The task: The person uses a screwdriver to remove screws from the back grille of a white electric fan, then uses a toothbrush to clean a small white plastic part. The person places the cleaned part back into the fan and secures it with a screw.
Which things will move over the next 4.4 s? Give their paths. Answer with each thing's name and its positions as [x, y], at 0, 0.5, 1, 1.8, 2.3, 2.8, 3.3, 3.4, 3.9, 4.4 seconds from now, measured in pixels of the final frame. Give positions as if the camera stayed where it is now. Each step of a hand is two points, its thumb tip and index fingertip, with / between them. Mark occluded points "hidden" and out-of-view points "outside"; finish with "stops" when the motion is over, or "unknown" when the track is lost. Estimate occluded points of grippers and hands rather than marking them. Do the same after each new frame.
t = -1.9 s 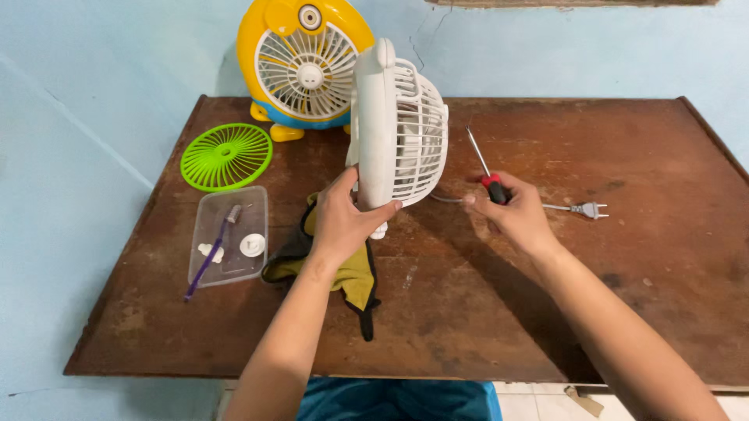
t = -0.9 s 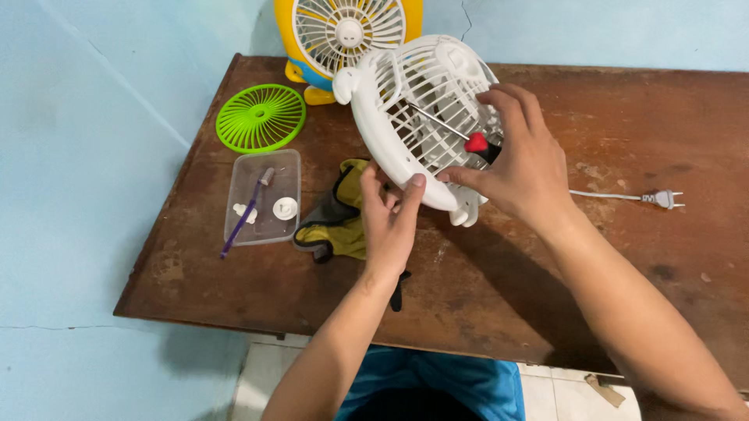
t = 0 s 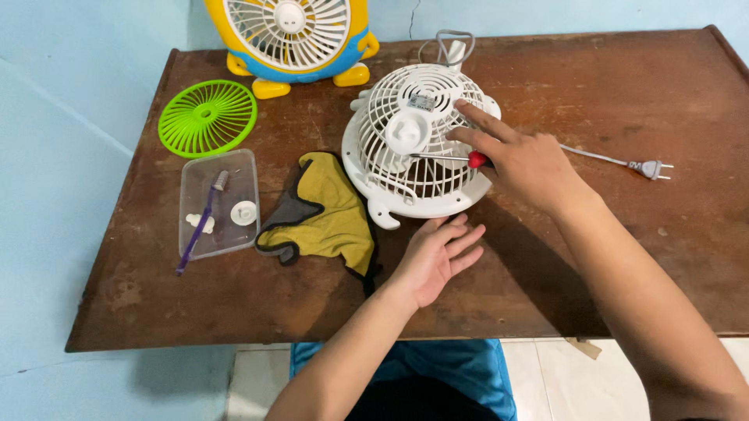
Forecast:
white electric fan: [419, 140] [412, 132] [411, 122] stops
red and black screwdriver: [475, 159] [504, 188] [500, 135] [493, 116] [483, 115] [477, 116] [474, 124] [476, 120] [479, 126] [478, 129]
left hand: [455, 231]/[459, 212] [452, 207]/[460, 181] [461, 172]/[475, 157] [457, 158]/[461, 145] [451, 134]/[456, 116] [490, 121]/[489, 93] [484, 132]/[483, 96] [488, 125]/[484, 93] [487, 133]/[488, 100] [480, 124]/[488, 94]
right hand: [478, 164]/[454, 134] [517, 203]/[502, 184] [506, 141]/[501, 106] [500, 136]/[482, 115] [471, 129]/[489, 105] [463, 147]/[473, 127] [472, 144]/[462, 119] [469, 149]/[460, 121] [483, 154]/[470, 135] [482, 159]/[464, 136]

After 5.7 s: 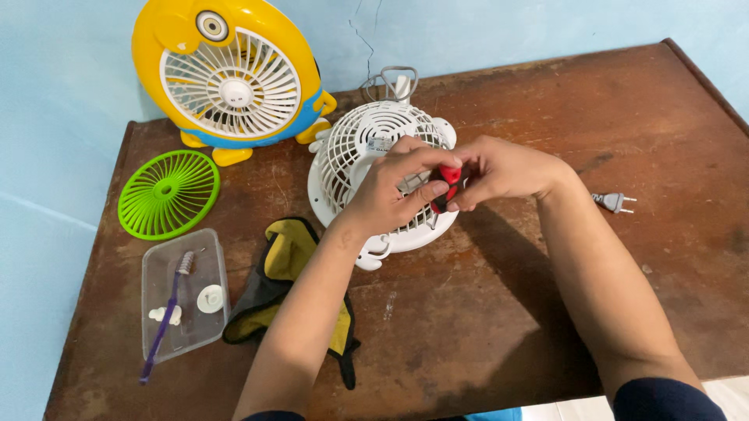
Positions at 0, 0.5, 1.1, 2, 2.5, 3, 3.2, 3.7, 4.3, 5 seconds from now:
red and black screwdriver: [444, 191] [445, 190] [446, 188] [444, 188] [445, 189] [443, 190] [441, 181] [430, 183] [416, 191] [263, 245]
left hand: [450, 189]/[454, 164] [452, 196]/[453, 168] [445, 190]/[448, 169] [443, 190]/[450, 167] [450, 197]/[448, 168] [440, 193]/[450, 164] [418, 210]/[425, 165] [350, 250]/[344, 241] [343, 237]/[340, 230] [200, 306]/[212, 288]
right hand: [454, 209]/[437, 189] [447, 218]/[436, 190] [439, 221]/[435, 199] [448, 214]/[439, 196] [440, 217]/[432, 194] [445, 215]/[439, 196] [438, 207]/[439, 188] [425, 207]/[427, 190] [406, 214]/[405, 195] [260, 262]/[259, 242]

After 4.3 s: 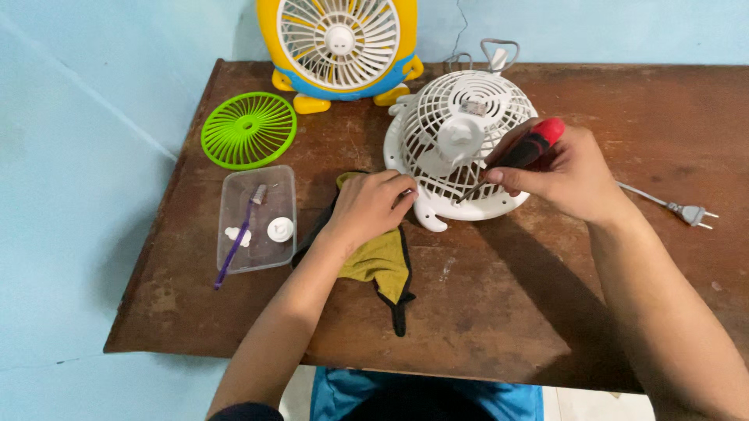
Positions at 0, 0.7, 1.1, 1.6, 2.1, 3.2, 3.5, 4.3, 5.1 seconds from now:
red and black screwdriver: [510, 158] [348, 184] [318, 176] [311, 175] [317, 165] [318, 167] [319, 162] [319, 141] [351, 126]
small metal screw: hidden hidden hidden hidden hidden hidden hidden [278, 205] [327, 203]
left hand: [414, 195]/[412, 188] [265, 234]/[279, 220] [276, 239]/[285, 230] [281, 233]/[286, 233] [282, 228]/[285, 222] [278, 227]/[280, 216] [273, 211]/[278, 196] [270, 211]/[274, 200] [323, 209]/[322, 199]
right hand: [494, 179]/[497, 161] [342, 199]/[344, 180] [308, 193]/[311, 178] [302, 188]/[304, 172] [307, 180]/[309, 163] [307, 182]/[312, 167] [310, 175]/[312, 158] [312, 138]/[315, 124] [343, 133]/[349, 76]

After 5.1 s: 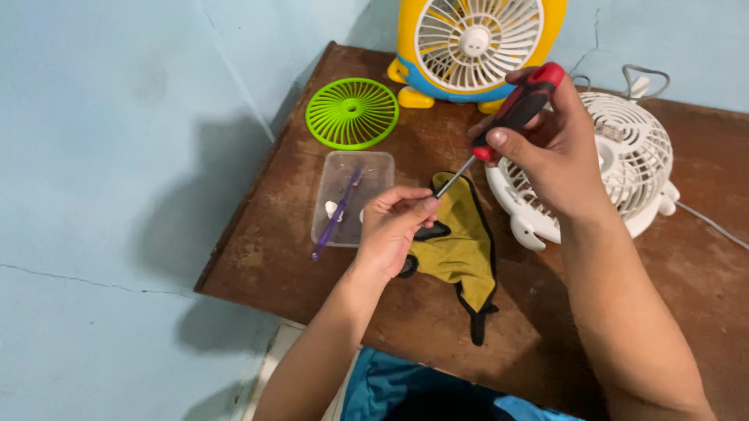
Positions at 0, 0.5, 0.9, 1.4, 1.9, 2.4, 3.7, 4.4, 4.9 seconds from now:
red and black screwdriver: [501, 129] [621, 141] [589, 160] [563, 163] [558, 172] [555, 189] [552, 187] [549, 204] [546, 205]
small metal screw: [434, 199] [533, 198] [539, 205] hidden hidden hidden hidden hidden hidden
left hand: [430, 204]/[428, 195] [518, 205]/[517, 178] [538, 191]/[543, 168] [538, 199]/[543, 188] [535, 205]/[534, 197] [545, 219]/[541, 193] [535, 214]/[539, 185] [548, 229]/[541, 199] [533, 223]/[534, 202]
right hand: [492, 135]/[514, 79] [608, 147]/[649, 101] [572, 169]/[609, 125] [549, 177]/[582, 136] [549, 186]/[563, 140] [541, 185]/[555, 158] [565, 182]/[570, 159] [561, 197]/[571, 174] [567, 204]/[557, 172]

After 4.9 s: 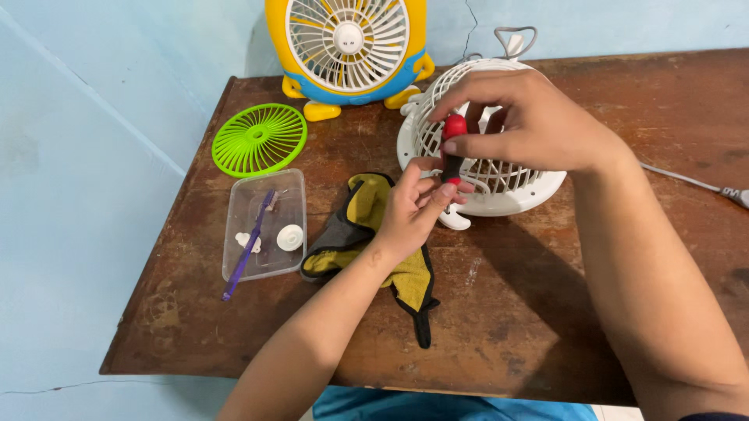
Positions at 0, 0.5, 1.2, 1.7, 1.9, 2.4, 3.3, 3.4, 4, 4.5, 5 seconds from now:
left hand: [450, 187]/[450, 167] [448, 236]/[460, 217] [429, 224]/[452, 213] [432, 227]/[456, 215] [432, 226]/[457, 214] [442, 205]/[436, 183] [451, 185]/[448, 167] [450, 186]/[450, 167] [461, 187]/[455, 175] [453, 201]/[441, 198] [437, 226]/[456, 213]
right hand: [462, 149]/[443, 119] [450, 146]/[467, 121] [435, 146]/[448, 120] [449, 156]/[432, 131] [439, 152]/[445, 127] [445, 150]/[438, 124] [441, 144]/[469, 124] [444, 149]/[451, 114] [439, 139]/[474, 126] [464, 150]/[454, 131] [458, 147]/[441, 126]

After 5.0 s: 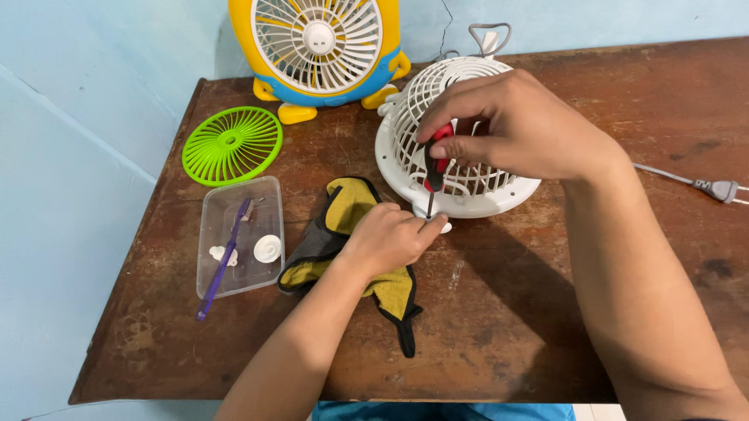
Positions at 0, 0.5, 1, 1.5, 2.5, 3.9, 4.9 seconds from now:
left hand: [424, 230]/[442, 217] [419, 240]/[443, 219] [433, 234]/[436, 225] [437, 192]/[428, 171] [430, 190]/[437, 180] [434, 191]/[426, 166] [432, 192]/[430, 172]
right hand: [438, 154]/[420, 132] [434, 153]/[417, 132] [420, 151]/[433, 130] [416, 139]/[444, 127] [436, 159]/[414, 135] [419, 140]/[446, 127] [428, 153]/[449, 132]

